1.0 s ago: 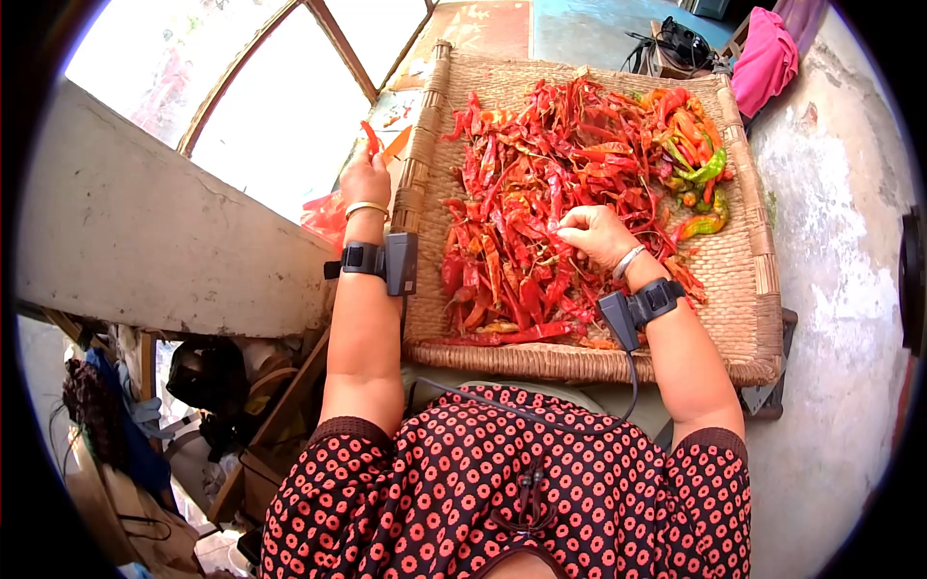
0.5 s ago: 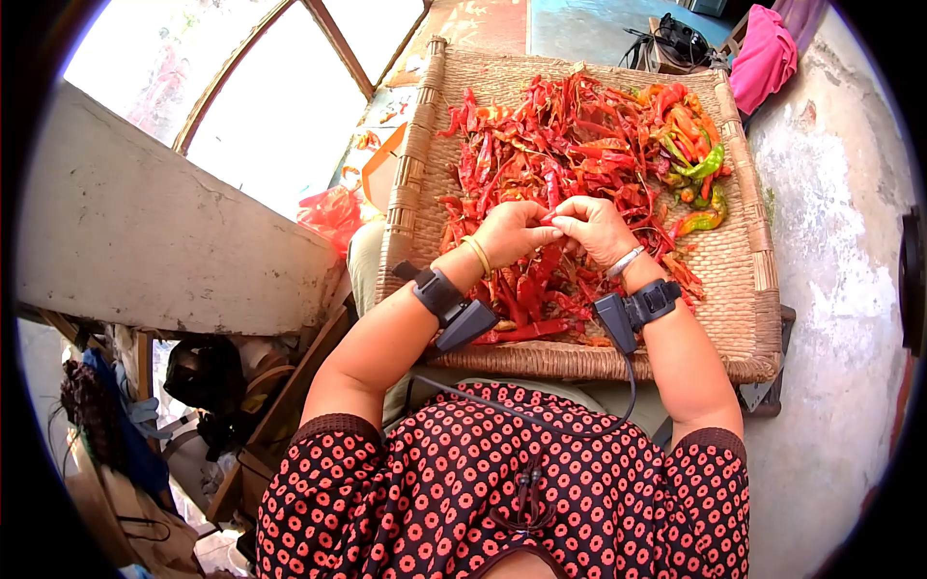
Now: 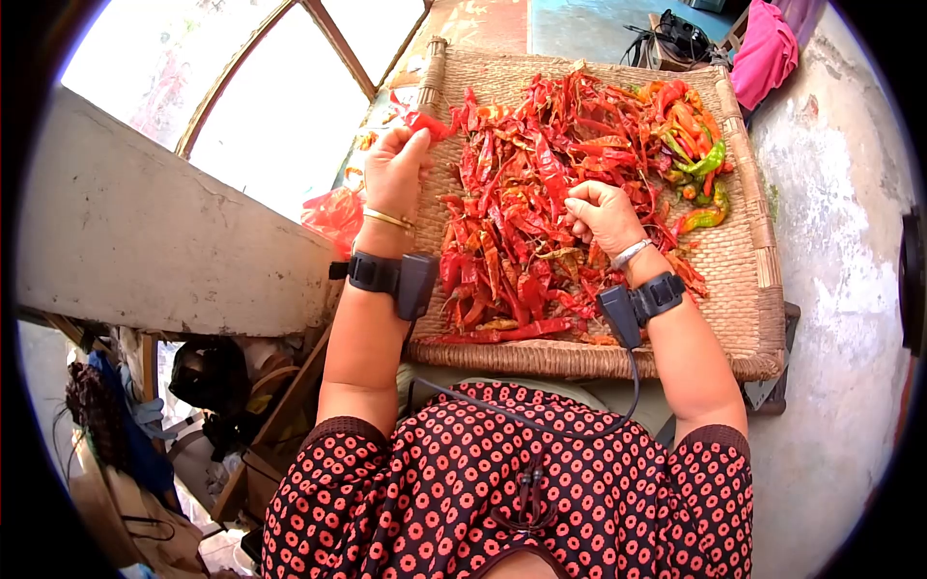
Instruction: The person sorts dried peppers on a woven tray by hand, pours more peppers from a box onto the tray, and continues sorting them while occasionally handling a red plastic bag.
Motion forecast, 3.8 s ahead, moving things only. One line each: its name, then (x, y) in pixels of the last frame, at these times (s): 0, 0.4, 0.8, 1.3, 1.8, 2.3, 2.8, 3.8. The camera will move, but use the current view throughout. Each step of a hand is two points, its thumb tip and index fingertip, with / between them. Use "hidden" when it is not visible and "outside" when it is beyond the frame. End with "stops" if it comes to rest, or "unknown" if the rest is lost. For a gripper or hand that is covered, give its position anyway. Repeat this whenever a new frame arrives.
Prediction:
dried red chili pepper: (424, 124) (372, 147) (387, 142) hidden hidden hidden hidden hidden
dried red chili pepper: hidden hidden hidden (545, 234) (597, 240) (563, 225) (575, 232) (353, 138)
left hand: (424, 127)/(427, 132) (371, 149)/(364, 155) (374, 146)/(365, 139) (532, 246)/(533, 232) (518, 288)/(523, 275) (535, 223)/(531, 222) (556, 238)/(556, 235) (346, 153)/(346, 160)
right hand: (568, 196)/(565, 200) (557, 217)/(558, 218) (554, 220)/(554, 221) (556, 230)/(553, 233) (597, 192)/(592, 194) (593, 237)/(582, 214) (593, 230)/(586, 242) (588, 233)/(590, 229)

